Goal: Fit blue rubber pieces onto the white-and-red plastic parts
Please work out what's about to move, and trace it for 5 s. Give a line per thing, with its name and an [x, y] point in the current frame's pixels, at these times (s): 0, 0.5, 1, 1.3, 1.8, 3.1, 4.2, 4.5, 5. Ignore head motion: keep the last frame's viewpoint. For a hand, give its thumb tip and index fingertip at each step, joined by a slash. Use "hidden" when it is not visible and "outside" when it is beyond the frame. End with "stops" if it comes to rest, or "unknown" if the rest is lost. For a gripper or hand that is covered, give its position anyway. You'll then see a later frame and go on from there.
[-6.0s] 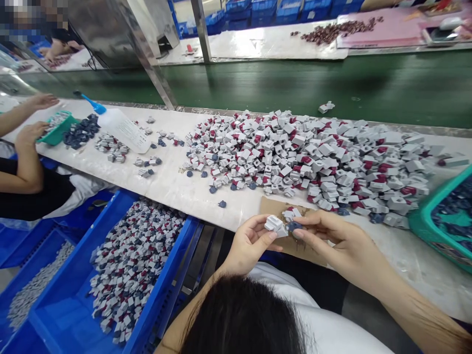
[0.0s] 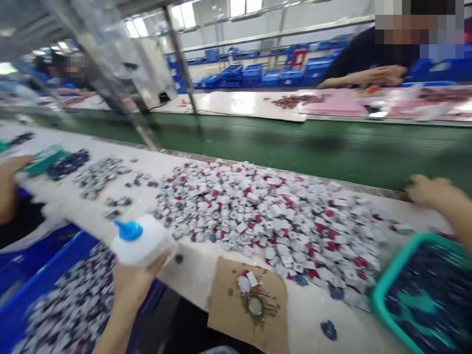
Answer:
white glue bottle with blue nozzle: [144, 242] [99, 208] [103, 204] stops
white-and-red plastic part: hidden hidden hidden hidden hidden [204, 278] [199, 314] [205, 316] [179, 293]
blue rubber piece: hidden hidden hidden hidden hidden [274, 317] [209, 317] [210, 324] [191, 296]
left hand: [162, 247]/[142, 230] [117, 207]/[87, 204] [131, 245]/[102, 240] [153, 256]/[135, 246] [210, 214]/[215, 199] [208, 286]/[215, 272] [204, 336]/[203, 313] [209, 344]/[207, 319] [178, 301]/[181, 289]

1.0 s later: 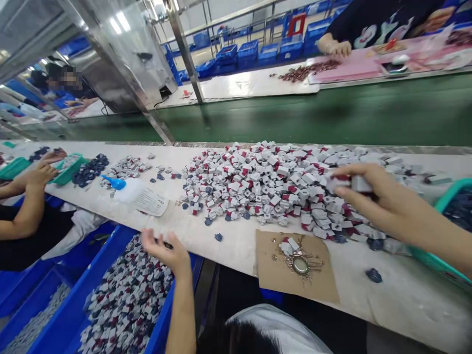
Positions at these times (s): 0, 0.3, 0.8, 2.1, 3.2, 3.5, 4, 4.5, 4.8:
white-and-red plastic part: hidden hidden hidden [252, 246] [261, 271] [265, 272] [231, 261] hidden hidden
blue rubber piece: hidden hidden hidden [327, 269] [274, 270] [274, 276] [243, 262] hidden hidden
left hand: [173, 228]/[148, 227] [194, 237]/[177, 229] [254, 185]/[255, 171] [260, 249]/[259, 240] [272, 285]/[264, 270] [277, 291]/[267, 275] [233, 266]/[230, 259] [205, 206]/[197, 187] [409, 125]/[419, 108]
right hand: [332, 185]/[328, 172] [301, 164]/[295, 156] unknown

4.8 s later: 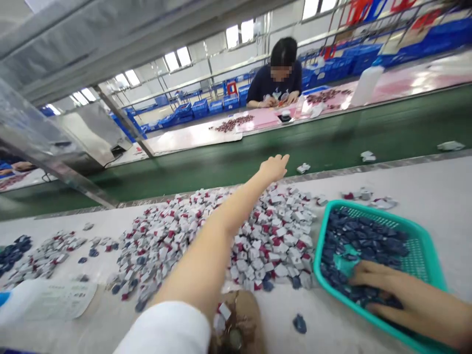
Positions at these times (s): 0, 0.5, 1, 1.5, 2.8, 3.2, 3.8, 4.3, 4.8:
white-and-red plastic part: [303, 168] [302, 168] [232, 304] [186, 349] hidden hidden hidden hidden hidden
blue rubber piece: hidden hidden outside [232, 348] hidden hidden hidden hidden hidden
white-and-red plastic part: [367, 156] [367, 156] [367, 156] [367, 156] [367, 156] [367, 156] [288, 170] [221, 248] outside
blue rubber piece: hidden hidden hidden hidden hidden hidden hidden [268, 343] [228, 349]
left hand: [285, 173]/[288, 160] [310, 169]/[305, 165] [242, 328]/[233, 299] outside/[185, 343] unknown
right hand: [361, 295]/[345, 287] [383, 274]/[361, 274] outside outside unknown

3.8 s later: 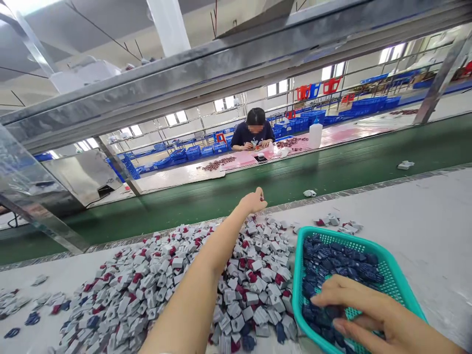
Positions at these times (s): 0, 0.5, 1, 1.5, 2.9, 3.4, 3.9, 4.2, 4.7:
white-and-red plastic part: [263, 200] [200, 267] outside outside hidden hidden hidden hidden hidden
left hand: [266, 202]/[264, 196] [183, 309]/[190, 283] outside outside outside outside outside outside outside
right hand: [327, 314]/[311, 307] outside outside outside unknown

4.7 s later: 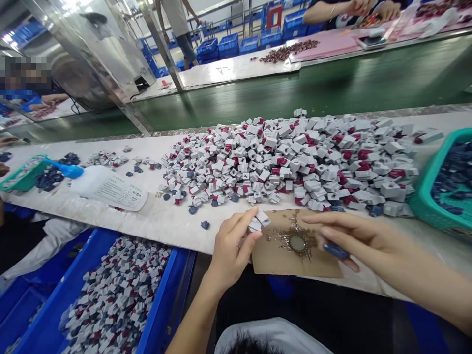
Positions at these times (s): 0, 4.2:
left hand: [259, 233]/[260, 207] [214, 113]/[218, 120]

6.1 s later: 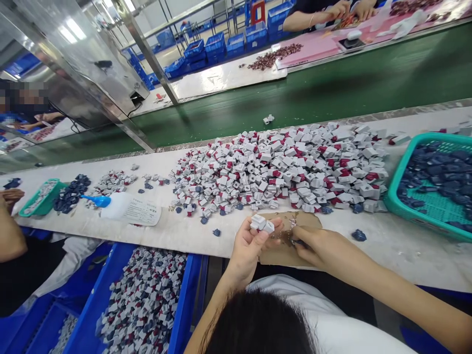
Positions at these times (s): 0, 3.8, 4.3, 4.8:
white-and-red plastic part: hidden [220, 217] [253, 232] [258, 232]
blue rubber piece: hidden [325, 217] [305, 238] [294, 231]
left hand: [269, 228]/[265, 221] [221, 209]/[222, 214] [260, 238]/[253, 228] [268, 237]/[264, 230]
right hand: [300, 243]/[300, 246] [322, 219]/[307, 212] [302, 240]/[303, 242] [295, 236]/[292, 234]

